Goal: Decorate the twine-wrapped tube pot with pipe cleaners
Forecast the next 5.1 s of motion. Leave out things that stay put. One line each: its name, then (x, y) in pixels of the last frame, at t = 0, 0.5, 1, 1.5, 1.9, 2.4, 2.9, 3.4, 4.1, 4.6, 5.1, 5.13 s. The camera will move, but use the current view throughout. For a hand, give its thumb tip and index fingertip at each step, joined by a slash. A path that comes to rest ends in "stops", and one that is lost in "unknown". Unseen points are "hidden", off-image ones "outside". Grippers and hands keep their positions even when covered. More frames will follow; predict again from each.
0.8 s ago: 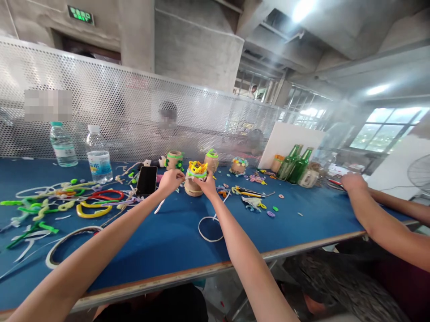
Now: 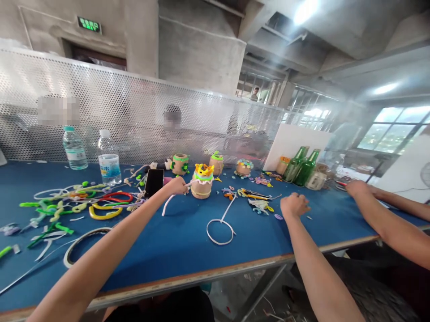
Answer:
smartphone with lit white screen: (298, 207) (298, 207) (298, 207) (298, 207) (298, 207) (298, 207) (290, 208) (285, 209) stops
left hand: (192, 188)/(189, 187) (193, 184)/(190, 185) (193, 184)/(190, 183) (195, 187)/(192, 184) (195, 182)/(190, 184) (194, 180)/(191, 185) (193, 181)/(191, 186) (198, 181)/(193, 188) (196, 180)/(192, 186) stops
right hand: (277, 189)/(280, 186) (195, 177)/(203, 169) (205, 174)/(205, 168) (199, 180)/(205, 168) (199, 179)/(206, 168) (205, 177)/(215, 164) unknown

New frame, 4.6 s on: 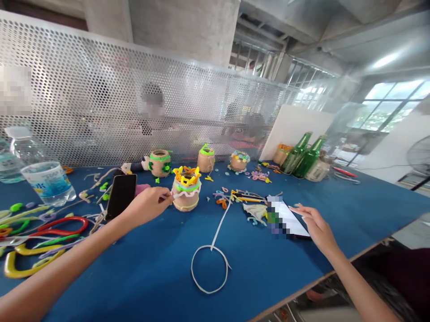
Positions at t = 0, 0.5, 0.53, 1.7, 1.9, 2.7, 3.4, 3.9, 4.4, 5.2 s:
smartphone with lit white screen: (289, 219) (288, 220) (288, 220) (287, 218) (287, 219) (288, 219) (288, 219) (287, 218) (290, 215) (300, 206)
right hand: (303, 216)/(298, 211) (302, 219)/(296, 216) (302, 220)/(296, 216) (297, 212)/(290, 209) (299, 213)/(293, 210) (304, 214)/(297, 214) (301, 213)/(295, 212) (283, 222)/(302, 212) unknown

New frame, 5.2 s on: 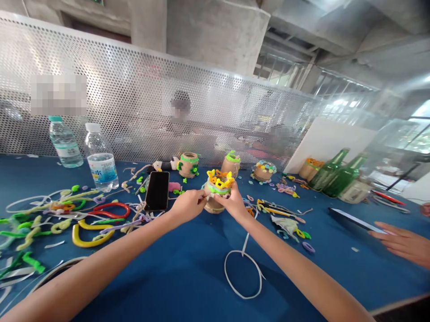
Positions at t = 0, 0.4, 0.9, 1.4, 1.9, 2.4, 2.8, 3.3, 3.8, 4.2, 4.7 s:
pale pink pipe cleaner: (209, 196) (209, 194) (214, 195) (207, 194) (196, 192) (196, 192) (196, 192) (204, 188) (207, 191) (207, 189) (208, 188)
left hand: (204, 199)/(204, 202) (205, 196)/(204, 197) (204, 192)/(205, 192) (202, 187)/(198, 188) (207, 174)/(197, 176) (81, 24)/(113, 54) (181, 193)/(183, 184) (194, 196)/(202, 185) (204, 191)/(201, 193) (203, 190)/(201, 194) (206, 190)/(201, 188)
right hand: (213, 194)/(222, 181) (216, 196)/(219, 176) (214, 196)/(217, 177) (214, 196)/(215, 176) outside/(110, 275) (63, 308)/(64, 311) (197, 213)/(198, 198) (216, 192)/(221, 173) (212, 194)/(219, 174) (210, 190)/(218, 177) (212, 190)/(222, 178)

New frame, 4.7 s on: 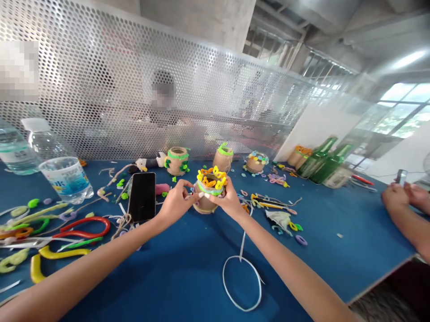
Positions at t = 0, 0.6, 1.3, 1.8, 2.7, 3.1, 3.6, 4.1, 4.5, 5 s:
left hand: (198, 195)/(193, 193) (197, 201)/(195, 207) (198, 198)/(193, 206) (198, 199)/(194, 199) (192, 198)/(191, 197) (196, 195)/(195, 193) (198, 195)/(196, 192) (200, 194)/(197, 193) (200, 195)/(196, 195) (197, 194)/(193, 189)

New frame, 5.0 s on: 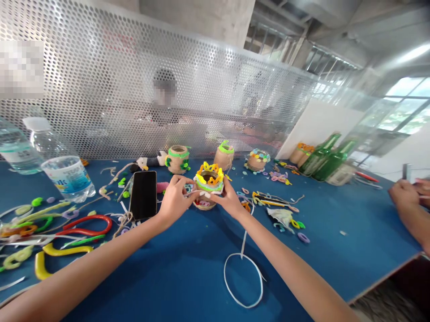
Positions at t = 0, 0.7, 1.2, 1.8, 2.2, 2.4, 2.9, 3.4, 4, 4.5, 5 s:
pale pink pipe cleaner: (201, 192) (204, 193) (209, 200) (208, 198) (208, 197) (210, 197) (206, 197) (206, 198) (208, 199) (205, 194) (205, 195)
left hand: (197, 190)/(194, 186) (201, 195)/(197, 187) (209, 204)/(200, 205) (210, 199)/(203, 200) (206, 196)/(203, 200) (208, 195)/(205, 200) (205, 197)/(201, 200) (207, 202)/(203, 205) (208, 201)/(207, 206) (208, 193)/(199, 200) (207, 196)/(199, 203)
right hand: (208, 194)/(212, 174) (219, 193)/(217, 173) (220, 191)/(218, 177) (219, 198)/(219, 178) (219, 197)/(219, 179) (219, 198)/(219, 179) (217, 198)/(219, 179) (216, 196)/(218, 175) (216, 196)/(218, 175) (215, 199)/(217, 175) (214, 193)/(218, 177)

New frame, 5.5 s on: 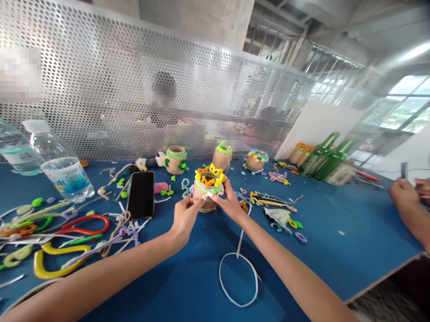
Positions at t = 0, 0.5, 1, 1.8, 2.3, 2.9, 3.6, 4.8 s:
left hand: (205, 196)/(197, 209) (206, 196)/(197, 205) (203, 201)/(202, 204) (198, 194)/(200, 195) (202, 193)/(194, 186) (198, 193)/(199, 195) (196, 198)/(201, 196) (196, 197)/(200, 196)

